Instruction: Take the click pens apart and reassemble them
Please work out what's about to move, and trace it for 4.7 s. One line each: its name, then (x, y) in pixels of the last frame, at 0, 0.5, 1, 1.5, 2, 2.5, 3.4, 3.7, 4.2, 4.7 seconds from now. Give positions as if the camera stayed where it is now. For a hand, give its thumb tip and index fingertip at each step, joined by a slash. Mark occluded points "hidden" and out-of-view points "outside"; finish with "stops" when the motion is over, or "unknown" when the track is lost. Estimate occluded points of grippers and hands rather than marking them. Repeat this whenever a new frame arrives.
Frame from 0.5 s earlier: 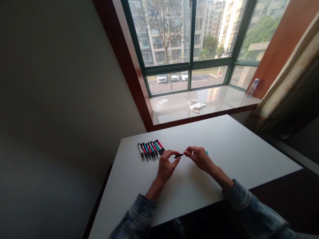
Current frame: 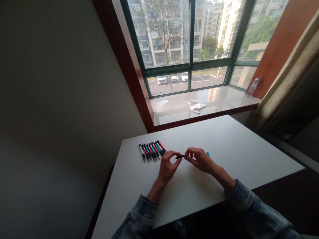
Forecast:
teal click pen barrel: (208, 155) (208, 155) (208, 155) (210, 161) (181, 162) (176, 156) (174, 159) (174, 160) (174, 159) (177, 162)
black pen grip section: (180, 157) (180, 158) (178, 154) (173, 154) (177, 153) hidden hidden hidden hidden hidden
thin ink refill: hidden hidden (201, 157) (201, 157) (201, 157) (201, 157) (187, 151) (180, 143) (177, 150) (178, 149)
left hand: (182, 158)/(182, 156) (183, 159)/(184, 157) (180, 155)/(178, 151) (175, 151)/(172, 149) (180, 156)/(179, 152) (179, 154)/(177, 149) (180, 155)/(179, 151) (180, 156)/(180, 152) stops
right hand: (185, 157)/(186, 158) (185, 156)/(186, 158) (179, 159)/(181, 163) (213, 171)/(204, 151) (184, 171)/(179, 149) (206, 160)/(207, 161) (194, 157)/(193, 158) (180, 148)/(181, 150) (180, 153)/(179, 151) (207, 161)/(207, 160)

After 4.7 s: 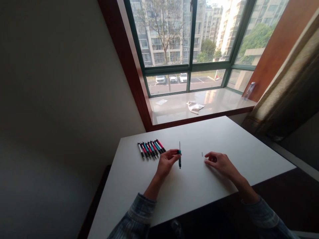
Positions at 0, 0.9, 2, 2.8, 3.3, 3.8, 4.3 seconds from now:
teal click pen barrel: (179, 159) (179, 160) (179, 160) (179, 159) (179, 159) (177, 157) (169, 153)
thin ink refill: (180, 146) (182, 147) (183, 148) (190, 147) (193, 147) (193, 152) hidden
left hand: (182, 155)/(181, 151) (183, 156)/(181, 152) (183, 157)/(182, 152) (182, 156)/(181, 152) (182, 156)/(181, 152) (180, 154)/(178, 150) (171, 149)/(168, 145)
right hand: (206, 160)/(206, 159) (194, 141)/(193, 142) (192, 151)/(192, 148) (195, 148)/(195, 148) (191, 149)/(190, 151) (189, 155)/(188, 156) (168, 194)/(170, 182)

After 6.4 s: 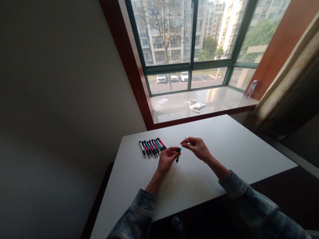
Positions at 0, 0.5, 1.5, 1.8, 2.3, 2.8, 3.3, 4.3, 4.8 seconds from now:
teal click pen barrel: (178, 155) (179, 156) (181, 157) (178, 151) (178, 158) (178, 157) (179, 157) (177, 154) (167, 149)
black pen grip section: hidden hidden hidden hidden hidden hidden hidden (197, 133) (191, 137)
thin ink refill: (188, 141) (208, 138) (186, 141) (178, 145) (182, 145) (185, 147) (186, 147) (181, 143) (175, 141)
small pen spring: (203, 152) (203, 152) (203, 152) (203, 152) (196, 147) (190, 141) (188, 141) hidden hidden
left hand: (182, 153)/(181, 149) (183, 153)/(182, 149) (185, 156)/(185, 152) (181, 153)/(179, 148) (182, 154)/(181, 150) (184, 156)/(182, 153) (184, 155)/(183, 153) (180, 151)/(178, 148) (171, 148)/(171, 146)
right hand: (182, 145)/(182, 144) (207, 139)/(202, 139) (183, 145)/(177, 145) (201, 144)/(202, 145) (199, 148)/(199, 149) (191, 141)/(190, 139) (190, 142)/(190, 138) (199, 130)/(197, 129) (191, 136)/(188, 135)

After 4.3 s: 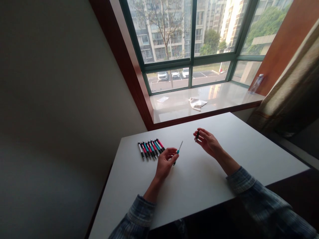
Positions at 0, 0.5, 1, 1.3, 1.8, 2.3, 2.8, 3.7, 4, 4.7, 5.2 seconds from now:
teal click pen barrel: (176, 157) (165, 152) (166, 153) (168, 153) (168, 153) (173, 153) stops
black pen grip section: (197, 135) (191, 138) (186, 142) (184, 142) (183, 145) (182, 150) stops
thin ink refill: (180, 145) (174, 144) (176, 146) (177, 147) (176, 149) hidden hidden hidden hidden hidden hidden
left hand: (179, 154)/(177, 151) (169, 151)/(170, 148) (170, 152)/(172, 150) (171, 152)/(173, 151) (172, 153)/(174, 151) (176, 154)/(178, 152) stops
right hand: (199, 132)/(197, 130) (191, 137)/(189, 136) (188, 139)/(186, 140) (187, 140)/(186, 140) (185, 147)/(183, 145) (183, 152)/(181, 150) (184, 149)/(183, 151) stops

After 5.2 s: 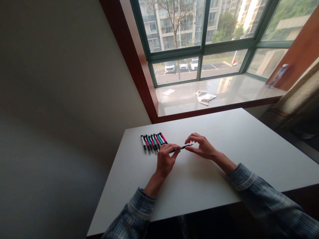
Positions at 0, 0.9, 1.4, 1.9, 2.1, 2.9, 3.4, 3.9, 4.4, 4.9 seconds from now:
teal click pen barrel: (176, 149) (171, 155) (178, 138) (166, 140) hidden hidden hidden hidden hidden (221, 127)
black pen grip section: (185, 146) (180, 156) (188, 143) hidden hidden hidden hidden hidden hidden (227, 134)
bunch of colored click pens: (154, 143) (154, 143) (154, 143) (157, 144) (160, 142) (155, 140) (177, 128) (191, 127) (228, 126) (230, 128)
left hand: (180, 150)/(182, 149) (160, 142)/(161, 133) (143, 140)/(139, 138) (150, 143)/(143, 139) (149, 144)/(147, 139) (150, 139)/(145, 135) (149, 138)/(147, 132) (154, 139)/(151, 135) (158, 142)/(159, 139) (164, 135)/(166, 132)
right hand: (186, 147)/(187, 147) (179, 159)/(180, 159) (186, 140)/(187, 143) (163, 144)/(169, 139) (156, 144)/(167, 135) (156, 141)/(159, 140) (175, 133)/(177, 127) (193, 133)/(194, 124) (224, 126)/(235, 121) (230, 125)/(231, 125)

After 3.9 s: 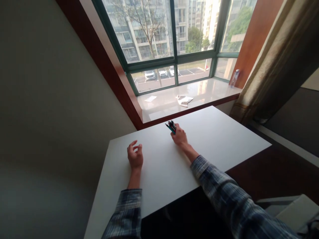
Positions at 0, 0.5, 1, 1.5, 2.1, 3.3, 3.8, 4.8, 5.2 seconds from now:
bunch of colored click pens: (172, 128) (203, 122) (204, 123) (202, 122) (206, 124) stops
red click pen: hidden hidden hidden hidden (161, 135) (165, 133) (154, 134) (154, 137) (146, 136)
left hand: (140, 145)/(137, 142) (145, 147)/(146, 144) (149, 139)/(151, 136) (152, 136)/(155, 136) (156, 133)/(156, 130) (165, 134)/(164, 133) (156, 134)/(158, 136) (154, 135)/(157, 139) (146, 136)/(148, 133)
right hand: (175, 133)/(175, 125) (199, 123)/(207, 118) (204, 121)/(205, 121) (200, 123)/(202, 125) (163, 133)/(162, 136) (166, 127)/(167, 133) (156, 130)/(156, 127) (158, 130)/(158, 129) (159, 137)/(154, 134)

